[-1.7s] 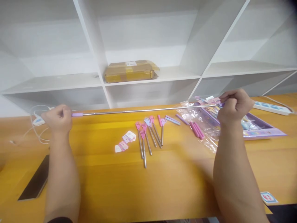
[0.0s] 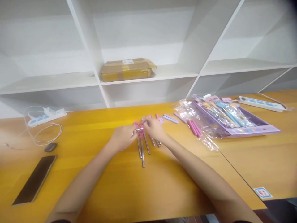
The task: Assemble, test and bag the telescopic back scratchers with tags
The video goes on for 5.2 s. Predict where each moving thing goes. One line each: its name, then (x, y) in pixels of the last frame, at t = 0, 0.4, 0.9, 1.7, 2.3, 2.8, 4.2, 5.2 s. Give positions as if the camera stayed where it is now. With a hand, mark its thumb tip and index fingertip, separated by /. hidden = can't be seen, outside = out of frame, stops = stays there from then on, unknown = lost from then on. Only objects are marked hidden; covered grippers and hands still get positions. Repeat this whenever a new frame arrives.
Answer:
purple telescopic back scratcher: (137, 129) (136, 130) (136, 132) (133, 127) (130, 119) (138, 114) (142, 113) (136, 126)
left hand: (133, 130)/(133, 136) (130, 132)/(131, 135) (132, 134)/(131, 134) (126, 129)/(126, 132) (113, 121)/(114, 123) (97, 119)/(98, 122) (103, 118)/(106, 116) (126, 128)/(127, 131)
right hand: (145, 123)/(143, 126) (143, 125)/(141, 127) (143, 126)/(140, 128) (143, 123)/(141, 126) (157, 114)/(153, 114) (187, 103)/(184, 104) (184, 105)/(178, 106) (151, 119)/(148, 122)

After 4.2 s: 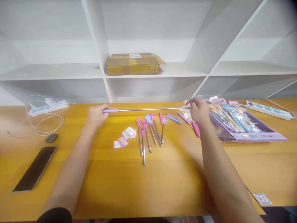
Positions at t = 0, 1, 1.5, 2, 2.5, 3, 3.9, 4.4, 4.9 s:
purple telescopic back scratcher: (146, 110) (139, 123) (135, 127) (134, 126) (133, 122) (140, 108) (144, 107) (144, 107) (146, 110)
left hand: (106, 112)/(109, 111) (129, 125)/(129, 127) (129, 127)/(127, 128) (131, 127)/(130, 130) (128, 122)/(127, 127) (98, 108)/(98, 114) (99, 108)/(98, 110) (99, 108)/(97, 110) (117, 111)/(116, 111)
right hand: (190, 105)/(184, 105) (155, 117)/(151, 119) (144, 121)/(148, 128) (142, 121)/(147, 129) (147, 119)/(143, 112) (194, 100)/(188, 99) (205, 103)/(198, 101) (202, 104)/(198, 102) (184, 106)/(181, 106)

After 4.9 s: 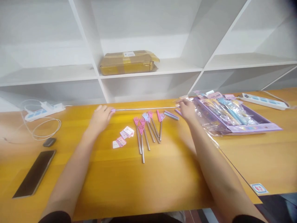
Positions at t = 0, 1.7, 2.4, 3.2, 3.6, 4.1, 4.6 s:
purple telescopic back scratcher: (143, 109) (125, 113) (131, 114) (147, 127) (145, 128) (155, 136) (186, 126)
clear plastic bag: hidden hidden (208, 138) (151, 130) (147, 133) (156, 139) (141, 137)
left hand: (114, 112)/(113, 112) (129, 119)/(125, 123) (133, 121)/(129, 124) (149, 134)/(149, 138) (150, 137)/(146, 137) (155, 152)/(151, 153) (143, 138)/(141, 139)
right hand: (181, 103)/(177, 103) (202, 120)/(209, 118) (210, 114)/(206, 113) (148, 146)/(141, 144) (151, 149)/(146, 145) (158, 129)/(154, 130) (191, 111)/(189, 120)

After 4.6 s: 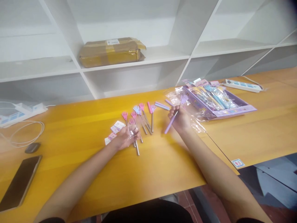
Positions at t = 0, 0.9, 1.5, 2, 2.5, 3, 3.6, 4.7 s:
purple telescopic back scratcher: (175, 115) (150, 142) (153, 138) (155, 136) (155, 135) (155, 135) (156, 137) (157, 137)
clear plastic bag: (132, 132) (133, 127) (136, 124) (127, 118) (133, 125) (133, 125) (132, 129) (128, 129)
right hand: (179, 101)/(178, 109) (140, 136)/(140, 136) (142, 131)/(148, 133) (145, 128)/(150, 131) (144, 129)/(145, 129) (145, 128)/(148, 130) (151, 134)/(143, 133) (150, 134)/(142, 132)

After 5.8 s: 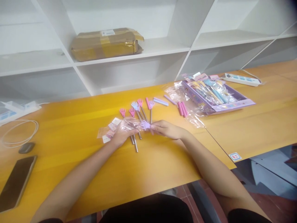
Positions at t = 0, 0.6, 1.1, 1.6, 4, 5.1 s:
purple telescopic back scratcher: (157, 128) (155, 128) (155, 127) (154, 128) (135, 125) (121, 123)
clear plastic bag: (120, 129) (123, 127) (125, 126) (123, 128) (112, 124) (115, 119)
left hand: (138, 131)/(133, 120) (140, 131)/(138, 123) (137, 126)/(138, 124) (138, 126)/(138, 124) (134, 127)/(132, 126) (143, 139)/(143, 128)
right hand: (150, 127)/(154, 135) (148, 127)/(150, 134) (149, 125)/(152, 132) (147, 126)/(150, 132) (146, 128)/(151, 127) (143, 138)/(143, 140)

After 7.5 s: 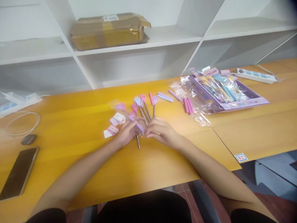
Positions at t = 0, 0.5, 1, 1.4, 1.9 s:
purple telescopic back scratcher: (131, 120) (132, 118) (132, 117) (133, 115) (134, 112)
clear plastic bag: (128, 118) (130, 116) (130, 115) (131, 113) (131, 109)
left hand: (138, 121)/(143, 120) (142, 126)/(143, 127) (143, 128)/(144, 128) (143, 129)/(146, 130) (147, 138)/(147, 132)
right hand: (146, 137)/(145, 136) (148, 137)/(143, 138) (144, 137)/(143, 137) (144, 135)/(144, 131) (144, 134)/(145, 129)

